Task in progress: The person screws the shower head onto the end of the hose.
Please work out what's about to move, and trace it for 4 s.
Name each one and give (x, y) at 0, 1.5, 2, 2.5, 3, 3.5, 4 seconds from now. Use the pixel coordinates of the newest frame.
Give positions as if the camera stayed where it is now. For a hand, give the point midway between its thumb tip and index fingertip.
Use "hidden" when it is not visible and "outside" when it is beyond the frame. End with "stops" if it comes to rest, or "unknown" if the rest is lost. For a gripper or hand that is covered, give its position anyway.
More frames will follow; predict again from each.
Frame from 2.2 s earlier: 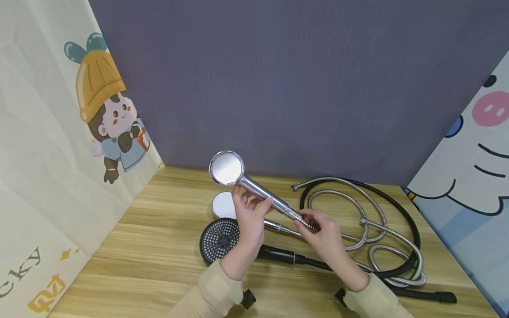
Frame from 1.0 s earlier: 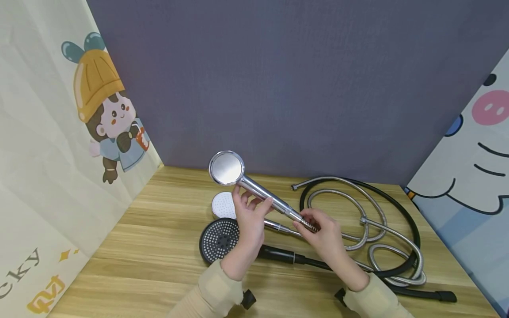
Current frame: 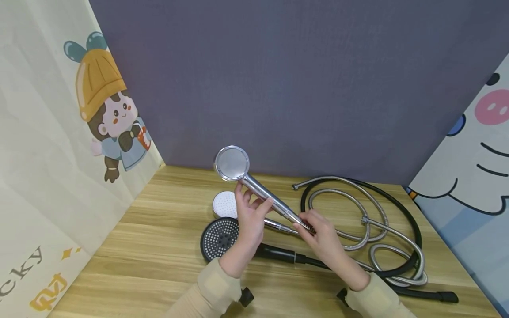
right hand: (298, 226) (292, 214) (286, 210) (284, 210) (283, 208) (288, 209) (291, 210)

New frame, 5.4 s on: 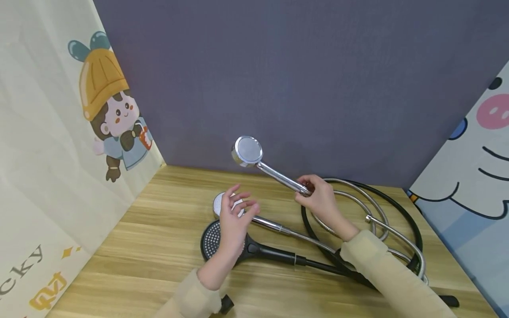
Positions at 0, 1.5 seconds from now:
chrome shower head: (265, 167) (265, 190)
left hand: (251, 197) (230, 213)
right hand: (301, 189) (295, 202)

